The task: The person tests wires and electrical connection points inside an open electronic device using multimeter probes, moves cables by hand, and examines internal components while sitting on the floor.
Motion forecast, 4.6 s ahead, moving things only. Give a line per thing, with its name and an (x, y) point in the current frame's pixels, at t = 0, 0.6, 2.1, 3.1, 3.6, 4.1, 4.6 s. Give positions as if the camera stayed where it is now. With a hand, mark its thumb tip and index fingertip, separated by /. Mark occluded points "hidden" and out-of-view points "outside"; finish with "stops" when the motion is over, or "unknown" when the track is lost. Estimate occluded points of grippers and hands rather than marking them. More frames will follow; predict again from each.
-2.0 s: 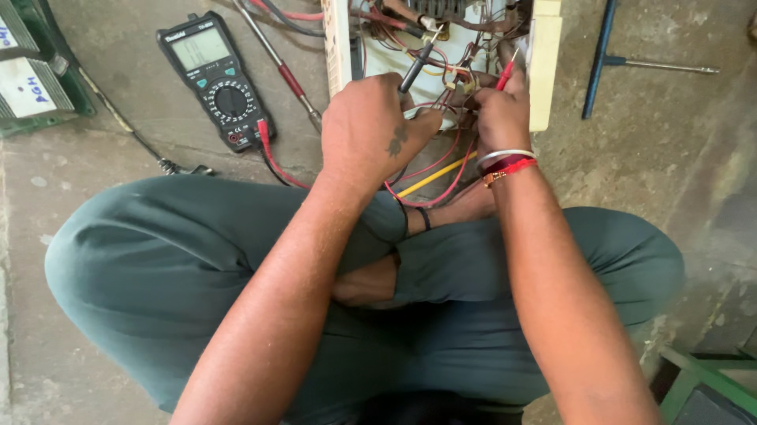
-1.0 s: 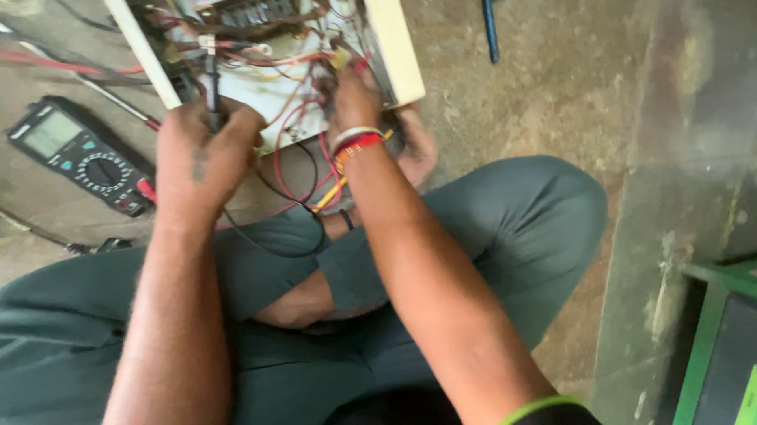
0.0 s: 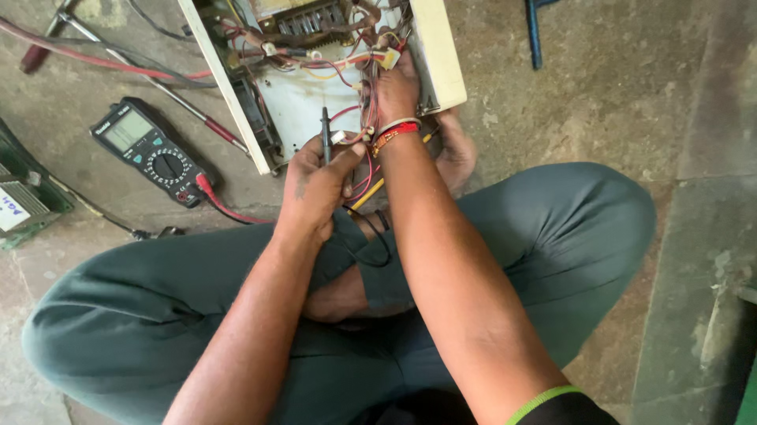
black multimeter probe: (326, 139) (347, 126) (323, 145) (325, 153) (332, 153) (337, 153) (338, 152)
wire bundle with small white connectors: (367, 109) (372, 112) (358, 117) (356, 121) (362, 119) stops
left hand: (361, 146)/(358, 144) (360, 134)/(362, 153) (338, 154)/(347, 162) (335, 164)/(342, 169) (337, 160)/(348, 167) (341, 161)/(356, 164) (369, 159)/(366, 175)
right hand: (383, 58)/(385, 39) (382, 59)/(384, 42) (377, 53)/(378, 36) (378, 47)/(375, 34) stops

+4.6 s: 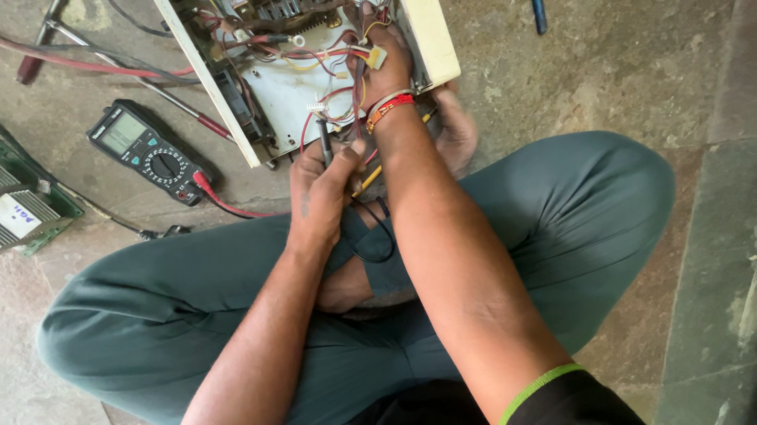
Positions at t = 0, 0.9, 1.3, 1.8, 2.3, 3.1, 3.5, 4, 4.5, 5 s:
black multimeter probe: (325, 142) (270, 148) (283, 143) (317, 158) (303, 150) (323, 166) (329, 180) (328, 172) (348, 166) (325, 147)
red multimeter probe: hidden hidden hidden (388, 72) (378, 63) (381, 55) (385, 44) (507, 50) (502, 97) (547, 138)
wire bundle with small white connectors: (356, 106) (331, 106) (335, 105) (351, 116) (338, 109) (348, 103) (354, 103) (368, 128) (381, 115) (362, 99)
left hand: (357, 147)/(356, 163) (306, 149)/(311, 157) (317, 146)/(318, 160) (343, 164)/(340, 176) (329, 157)/(332, 169) (353, 175)/(349, 189) (357, 182)/(354, 190) (338, 187)/(357, 189) (372, 190)/(394, 178) (355, 161)/(375, 147)
right hand: (371, 22)/(368, 14) (376, 15)/(374, 7) (372, 66)/(363, 63) (359, 59)/(355, 54) (357, 46)/(346, 47) (356, 41)/(345, 44) (366, 31)/(354, 29) (492, 33)/(466, 24) (494, 102)/(469, 53) (570, 138)/(558, 79)

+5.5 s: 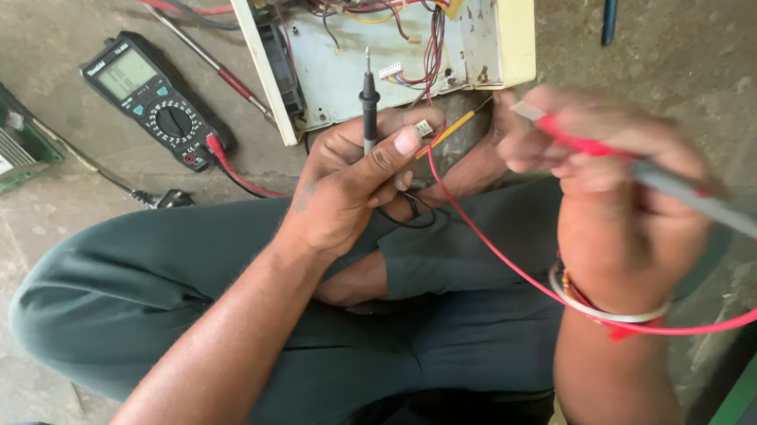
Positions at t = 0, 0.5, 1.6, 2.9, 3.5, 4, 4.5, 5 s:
black multimeter probe: (369, 114) (372, 114) (382, 148) (353, 158) (296, 67) (363, 102) (372, 105) (363, 94)
red multimeter probe: (621, 162) (506, 171) (485, 171) (481, 157) (477, 153) (458, 165) (451, 172) (452, 164)
wire bundle with small white connectors: (432, 65) (412, 71) (394, 68) (392, 62) (389, 62) (375, 50) stops
left hand: (410, 136)/(436, 127) (413, 143)/(438, 127) (406, 155)/(400, 150) (318, 140)/(363, 99) (330, 88)/(324, 58) (405, 167)/(367, 93) (403, 176)/(354, 85) (383, 124)/(365, 90)
right hand: (601, 170)/(590, 132) (462, 162)/(475, 121) (430, 154)/(446, 129) (427, 130)/(428, 114) (427, 130)/(430, 115) (415, 134)/(422, 118) (405, 135)/(416, 124) (408, 133)/(419, 122)

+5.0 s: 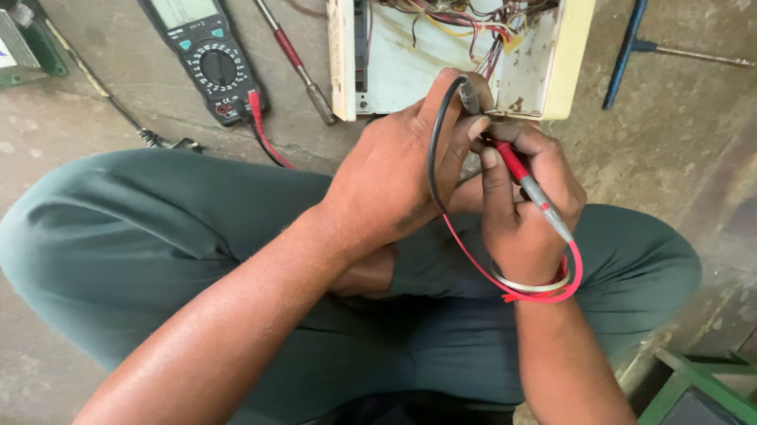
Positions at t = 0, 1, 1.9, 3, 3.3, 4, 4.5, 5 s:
black multimeter probe: (470, 98) (467, 103) (484, 113) (460, 102) (484, 116) (490, 132) (493, 133) (481, 112)
wire bundle with small white connectors: (490, 59) (485, 61) (483, 64) (481, 60) (482, 63) (476, 72) (476, 72) (478, 66)
left hand: (481, 130)/(472, 94) (479, 128)/(476, 99) (492, 157)/(469, 100) (480, 135)/(475, 101) (496, 167)/(471, 105) (475, 166)/(473, 124) (478, 172)/(472, 124) (483, 140)/(465, 109)

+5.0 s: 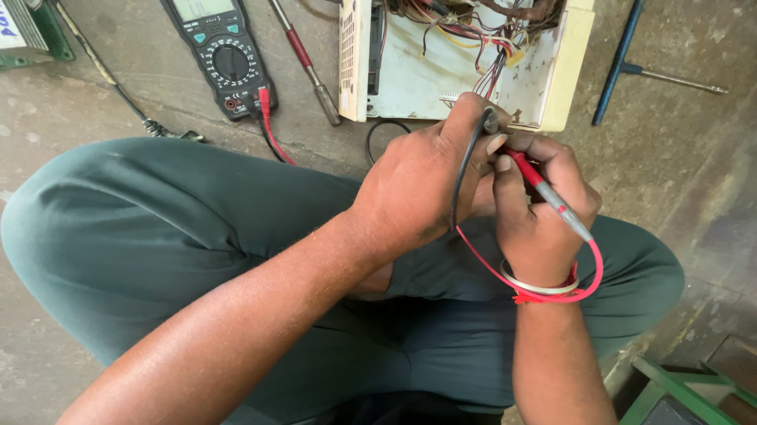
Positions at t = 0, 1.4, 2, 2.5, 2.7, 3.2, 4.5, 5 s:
black multimeter probe: (490, 122) (447, 88) (440, 80) (436, 80) (434, 77) (448, 96) (464, 93) (454, 89)
red multimeter probe: (542, 187) (726, 56) outside (588, 134) (531, 190) (519, 175) (526, 176) (536, 173)
wire bundle with small white connectors: (487, 78) (482, 74) (484, 63) (487, 78) (486, 75) (488, 79) (490, 72) (487, 72)
left hand: (491, 149)/(474, 118) (468, 96)/(481, 115) (465, 92)/(480, 102) (460, 92)/(475, 96) (461, 96)/(475, 96) (486, 131)/(479, 110) (492, 128)/(502, 108) (484, 118)/(503, 109)
right hand: (505, 151)/(516, 148) (698, 27)/(676, 8) outside (552, 108)/(561, 85) (496, 160)/(516, 127) (487, 147)/(510, 134) (495, 146)/(517, 135) (502, 148)/(520, 136)

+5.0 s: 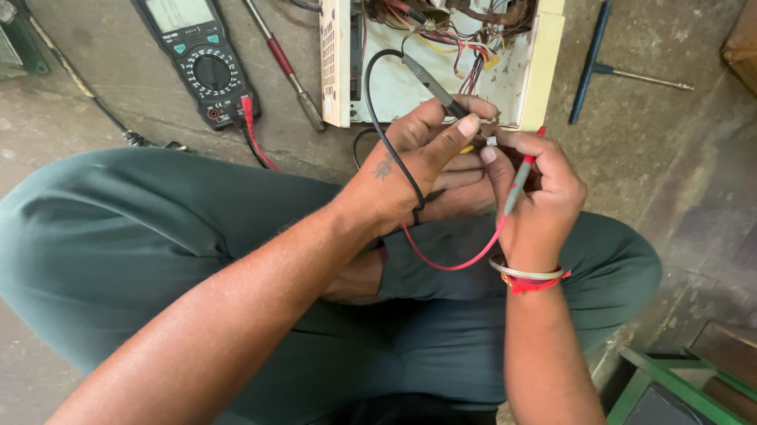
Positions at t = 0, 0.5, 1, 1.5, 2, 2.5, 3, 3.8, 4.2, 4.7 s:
black multimeter probe: (441, 93) (443, 95) (439, 91) (460, 105) (469, 108) (471, 108) (475, 106) stops
red multimeter probe: (522, 174) (519, 172) (562, 166) (545, 150) (538, 148) (537, 148) (532, 151) (526, 154) stops
wire bundle with small white connectors: (472, 77) (470, 77) (466, 77) (458, 77) (453, 84) stops
left hand: (472, 120)/(488, 112) (470, 128)/(483, 116) (469, 122)/(475, 108) (471, 134)/(476, 123) (472, 141)/(476, 130) (476, 137)/(481, 128) (473, 136)/(478, 126) stops
right hand: (488, 151)/(505, 139) (491, 147)/(499, 130) (532, 159)/(538, 119) (506, 143)/(518, 136) (497, 144)/(511, 141) (496, 143)/(508, 142) (492, 145)/(505, 144) (486, 149)/(500, 145) stops

